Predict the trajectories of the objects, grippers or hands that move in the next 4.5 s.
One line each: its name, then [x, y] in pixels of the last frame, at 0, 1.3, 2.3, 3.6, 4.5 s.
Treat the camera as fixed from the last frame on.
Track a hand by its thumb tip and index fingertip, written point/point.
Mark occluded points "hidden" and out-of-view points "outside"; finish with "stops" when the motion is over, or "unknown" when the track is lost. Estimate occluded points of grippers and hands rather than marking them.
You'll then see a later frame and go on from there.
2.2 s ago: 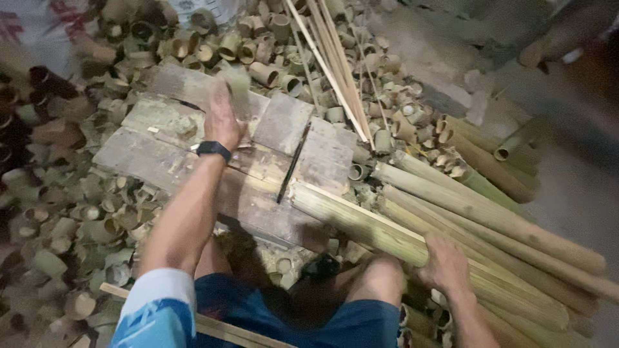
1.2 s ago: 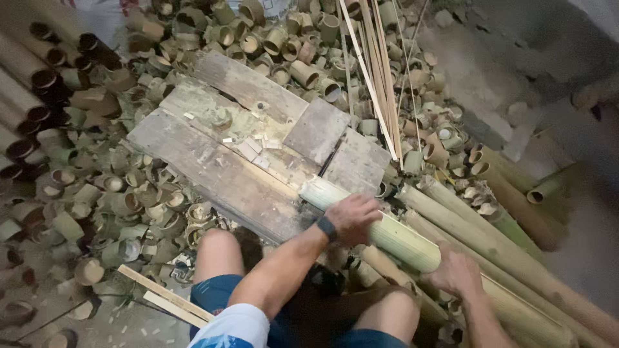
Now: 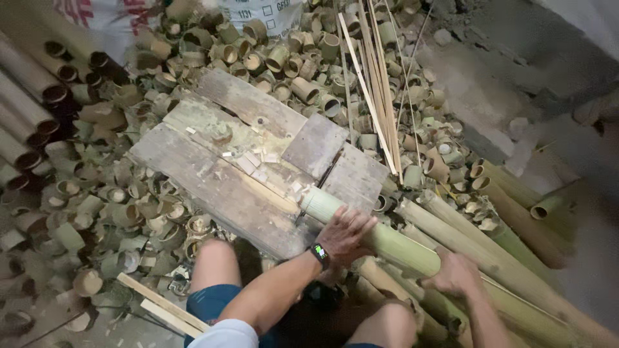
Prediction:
green bamboo tube: [421, 261] [410, 303] [408, 321] [404, 269] [418, 271]
thin bamboo measuring strip: [435, 254] [410, 291] [404, 334] [408, 267] [416, 255]
left hand: [366, 251]/[373, 220] [322, 257]/[307, 221] [300, 290]/[295, 284] [354, 228]/[351, 238] [356, 249]/[359, 218]
right hand: [423, 284]/[435, 257] [400, 334]/[430, 309] [421, 336]/[409, 318] [406, 313]/[430, 284] [419, 296]/[430, 262]

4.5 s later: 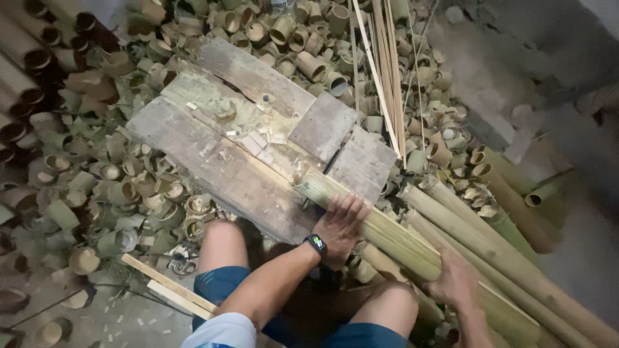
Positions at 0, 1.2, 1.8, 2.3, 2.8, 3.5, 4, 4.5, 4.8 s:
green bamboo tube: [416, 255] [423, 251] [440, 299] [573, 307] [555, 244] stops
thin bamboo measuring strip: [421, 242] [432, 235] [492, 324] outside outside outside outside outside outside
left hand: [362, 234]/[367, 204] [372, 221]/[378, 201] [333, 296]/[333, 274] [486, 310]/[492, 293] outside/[435, 342] outside/[432, 333] outside outside outside/[377, 336]
right hand: [422, 281]/[435, 249] [432, 279]/[444, 251] [461, 324]/[493, 319] outside outside outside outside outside outside

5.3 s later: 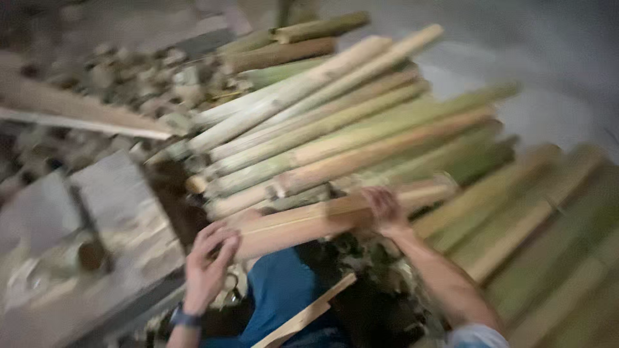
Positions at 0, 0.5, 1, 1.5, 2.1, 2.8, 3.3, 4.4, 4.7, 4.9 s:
thin bamboo measuring strip: [334, 211] [283, 149] [220, 149] [209, 139] [207, 134] [219, 131] [209, 127] [196, 187] [211, 187] [241, 139]
tan bamboo tube: [339, 217] [290, 163] [208, 162] [208, 153] [207, 146] [207, 146] [206, 144] [189, 198] [205, 184] [240, 127]
short green bamboo offcut: [77, 257] [86, 237] hidden hidden hidden hidden hidden hidden hidden hidden
left hand: [233, 240]/[234, 230] [29, 242]/[31, 246] [148, 217]/[116, 201] [164, 191]/[147, 175] [168, 182]/[143, 168] [166, 192]/[137, 168] [159, 185]/[133, 160] [82, 257]/[66, 268] [78, 260]/[63, 258] [48, 255]/[37, 242]
right hand: [361, 229]/[362, 191] [300, 175]/[283, 142] [240, 172]/[223, 144] [226, 167]/[212, 141] [226, 160]/[215, 131] [235, 158]/[227, 128] [226, 158]/[216, 128] [218, 203]/[212, 195] [249, 159]/[244, 156] [242, 123]/[239, 114]

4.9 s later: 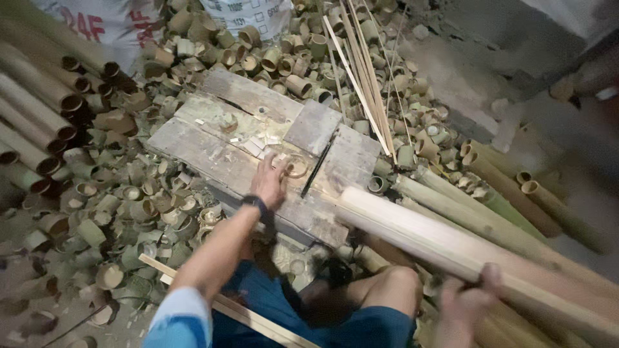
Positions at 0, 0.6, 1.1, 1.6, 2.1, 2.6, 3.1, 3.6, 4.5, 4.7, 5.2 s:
thin bamboo measuring strip: [464, 268] [436, 244] [415, 226] [414, 222] [416, 217] [425, 220] [428, 219] [432, 221] outside outside outside
tan bamboo tube: [469, 256] [394, 188] [414, 245] [422, 247] [425, 250] [424, 246] [428, 243] [427, 244] [463, 247] [507, 233] [552, 246]
thin tan bamboo ring: [294, 167] [249, 118] stops
left hand: [288, 176]/[292, 163] [338, 191]/[335, 157] [356, 187]/[353, 197] [361, 228]/[362, 192] [357, 209]/[362, 187] [365, 218]/[372, 196] [368, 215]/[376, 189] [367, 218]/[378, 188] [445, 266]/[440, 251] [488, 263]/[484, 244] [445, 327]/[438, 292]
right hand: [487, 268]/[485, 254] [424, 270]/[429, 234] [407, 268]/[428, 232] [411, 260]/[424, 223] [418, 255]/[423, 221] [423, 254]/[434, 223] [426, 252]/[433, 219] [421, 249]/[427, 224] outside outside outside

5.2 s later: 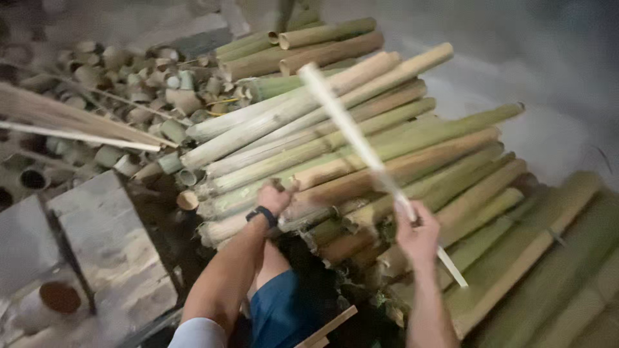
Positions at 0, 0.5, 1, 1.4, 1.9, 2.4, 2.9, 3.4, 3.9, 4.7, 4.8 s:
thin bamboo measuring strip: [384, 177] [322, 233] [303, 255] [289, 245] [299, 220] [308, 203] [261, 183] [219, 176] [206, 171] [206, 161] [206, 160]
yellow-green bamboo tube: [426, 184] [426, 184] [429, 194] [420, 201] [305, 250] [295, 231] [262, 198] [197, 200] [191, 191] [188, 180] [185, 181]
short pale bamboo offcut: [48, 304] [48, 304] [48, 304] [48, 304] [48, 304] [48, 304] [1, 263] hidden hidden hidden hidden
left hand: [306, 199]/[285, 181] [342, 232]/[332, 201] [374, 228]/[362, 222] [374, 226]/[365, 211] [184, 273]/[182, 254] [163, 271]/[146, 257] outside [172, 237]/[142, 218] [166, 221]/[139, 206] [167, 217]/[143, 194] [169, 220]/[138, 197]
right hand: [398, 207]/[396, 204] [354, 241]/[359, 238] [357, 264]/[359, 256] [356, 245]/[359, 229] [315, 224]/[314, 206] [334, 224]/[323, 191] [282, 206]/[271, 180] [244, 189]/[229, 169] [233, 190]/[215, 162] [228, 184]/[222, 155] [230, 183]/[223, 153]

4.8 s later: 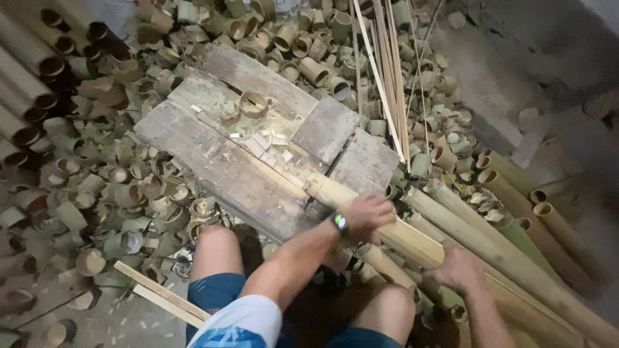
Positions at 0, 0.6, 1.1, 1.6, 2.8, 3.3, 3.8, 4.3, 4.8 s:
thin bamboo measuring strip: [430, 240] [433, 238] [403, 257] [404, 301] hidden [418, 262] [428, 254] [429, 241] [432, 242]
yellow-green bamboo tube: [427, 251] [433, 252] [417, 291] [410, 316] [407, 213] [408, 260] [420, 261] [422, 254] [424, 253]
small bamboo end piece: hidden hidden [313, 160] [313, 160] [212, 68] hidden hidden hidden hidden
left hand: [378, 245]/[393, 216] [377, 230]/[390, 200] [330, 214]/[313, 192] [316, 233]/[305, 223] [299, 135]/[288, 131] [357, 195]/[348, 197] [364, 244]/[379, 216] [374, 223]/[380, 207] [374, 223]/[384, 203]
right hand: [425, 274]/[443, 251] [423, 267]/[439, 245] [402, 305]/[428, 272] [412, 316]/[422, 299] [437, 312]/[456, 276] [415, 292]/[438, 267] [429, 285]/[436, 259] [430, 279]/[443, 250] [433, 279]/[448, 251]

